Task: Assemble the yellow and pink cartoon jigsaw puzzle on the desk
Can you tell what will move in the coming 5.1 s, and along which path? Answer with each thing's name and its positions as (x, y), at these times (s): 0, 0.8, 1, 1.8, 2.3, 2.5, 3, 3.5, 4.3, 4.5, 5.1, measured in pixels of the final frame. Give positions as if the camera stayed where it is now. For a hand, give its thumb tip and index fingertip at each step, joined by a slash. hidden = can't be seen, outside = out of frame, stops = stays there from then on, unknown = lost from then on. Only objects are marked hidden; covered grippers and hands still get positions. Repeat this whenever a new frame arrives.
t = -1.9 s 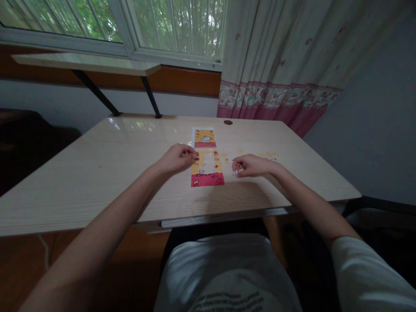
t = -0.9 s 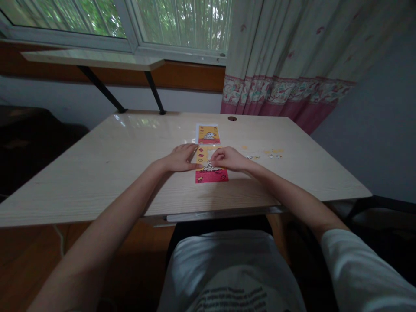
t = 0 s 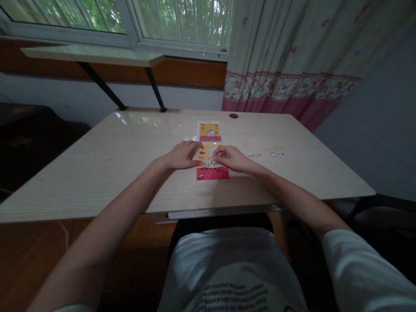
yellow and white jigsaw piece: hidden hidden hidden hidden hidden hidden (252, 167) (252, 167) (222, 159) (218, 157) (217, 157)
left hand: (204, 163)/(202, 147) (209, 153)/(208, 157) (209, 153)/(207, 155) (204, 166)/(202, 144) (205, 166)/(200, 145) (205, 166)/(201, 145) (203, 164)/(200, 145) (203, 164)/(201, 145) (214, 158)/(216, 160) (213, 157)/(214, 159) (212, 155)/(212, 158)
right hand: (212, 159)/(212, 161) (210, 151)/(212, 153) (211, 150)/(212, 154) (214, 163)/(215, 164) (213, 164)/(215, 164) (220, 155)/(221, 156) (254, 167)/(254, 164) (253, 170)/(251, 167) (218, 155)/(223, 154) (217, 155)/(221, 155) (218, 158)/(217, 153)

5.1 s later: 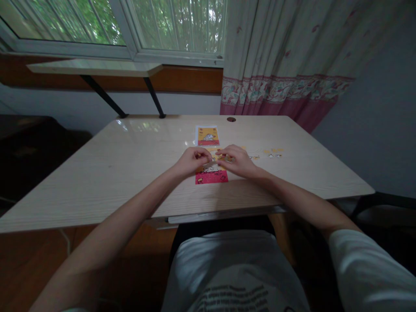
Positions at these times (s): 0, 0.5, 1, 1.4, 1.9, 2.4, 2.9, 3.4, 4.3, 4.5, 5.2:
left hand: (210, 159)/(211, 162) (203, 167)/(198, 145) stops
right hand: (216, 162)/(215, 157) (221, 165)/(221, 161) (217, 171)/(217, 167) (219, 174)/(215, 172) (219, 176)/(215, 172) (220, 176)/(214, 173) (219, 174)/(213, 172) (219, 172)/(214, 172) (218, 168)/(216, 167) stops

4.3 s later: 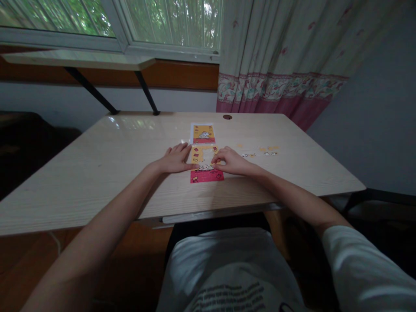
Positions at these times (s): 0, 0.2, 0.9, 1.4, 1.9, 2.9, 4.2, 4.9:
yellow and white jigsaw piece: (212, 165) (212, 165) (214, 164) (243, 163) (245, 166) stops
yellow jigsaw piece with black and white markings: (253, 154) (253, 154) (253, 154) (253, 154) (253, 154) (244, 155) (214, 164) (217, 160)
right hand: (213, 166)/(212, 166) (213, 166)/(212, 165) (213, 165)/(214, 165) (242, 165)/(242, 163) (256, 158)/(253, 154) (244, 158)/(245, 155) (216, 165)/(212, 166) (222, 160)/(214, 159)

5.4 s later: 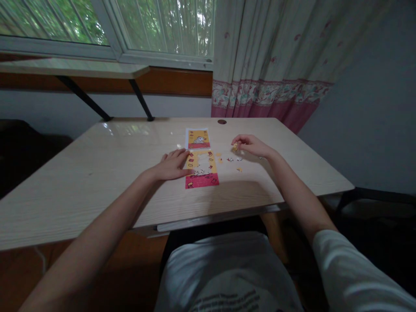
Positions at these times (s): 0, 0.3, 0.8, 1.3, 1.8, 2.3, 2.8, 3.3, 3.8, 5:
yellow jigsaw piece with black and white markings: (235, 148) (232, 147) (206, 160) (206, 161) (210, 163) (208, 169) (207, 170) (207, 171) (208, 171) (211, 171)
left hand: (195, 171)/(189, 152) (194, 170)/(192, 152) (202, 160)/(202, 163) (198, 160)/(199, 162) (191, 165)/(189, 150) (190, 174)/(187, 151) (191, 174)/(188, 151) (191, 174)/(187, 151) (191, 174)/(187, 151) (193, 175)/(190, 154)
right hand: (236, 148)/(232, 146) (231, 146)/(232, 144) (206, 158)/(212, 156) (207, 163)/(205, 156) (212, 164)/(210, 160) (209, 172)/(209, 170) (210, 173)/(207, 172) (210, 176)/(206, 177) (211, 173)/(207, 175) (217, 173)/(212, 175)

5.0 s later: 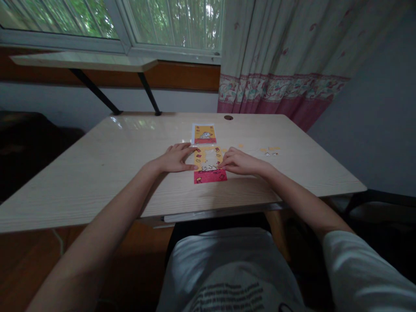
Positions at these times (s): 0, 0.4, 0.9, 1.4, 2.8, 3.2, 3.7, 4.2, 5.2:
yellow and white jigsaw piece: hidden (245, 165) (246, 166) (236, 162) (210, 160) stops
right hand: (222, 169)/(218, 171) (235, 156)/(232, 158) (247, 171)/(245, 166) (237, 163)/(238, 161) (214, 161)/(208, 160) (213, 163)/(208, 161) (213, 161)/(209, 164) (216, 166)/(209, 167) (208, 163)/(208, 163)

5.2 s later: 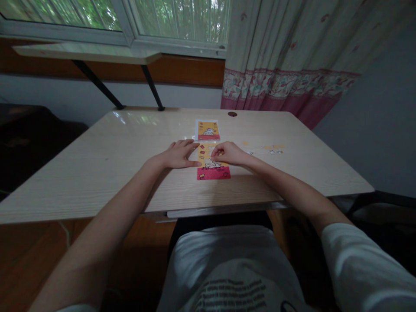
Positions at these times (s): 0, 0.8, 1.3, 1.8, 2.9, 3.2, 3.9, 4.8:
yellow and white jigsaw piece: (212, 159) (211, 158) (207, 157) (206, 158) (211, 150) (211, 147) (211, 147) (216, 151)
left hand: (202, 166)/(199, 144) (201, 166)/(199, 144) (201, 165)/(198, 144) (201, 165)/(198, 144) (208, 150)/(207, 152) (207, 148)/(206, 151) (206, 147)/(206, 150) (209, 152)/(209, 154)
right hand: (211, 160)/(211, 159) (213, 159)/(209, 159) (208, 159)/(206, 158) (208, 159)/(204, 160) (208, 148)/(210, 145) (210, 143)/(211, 143) (211, 147)/(215, 148) (217, 146)/(220, 149)

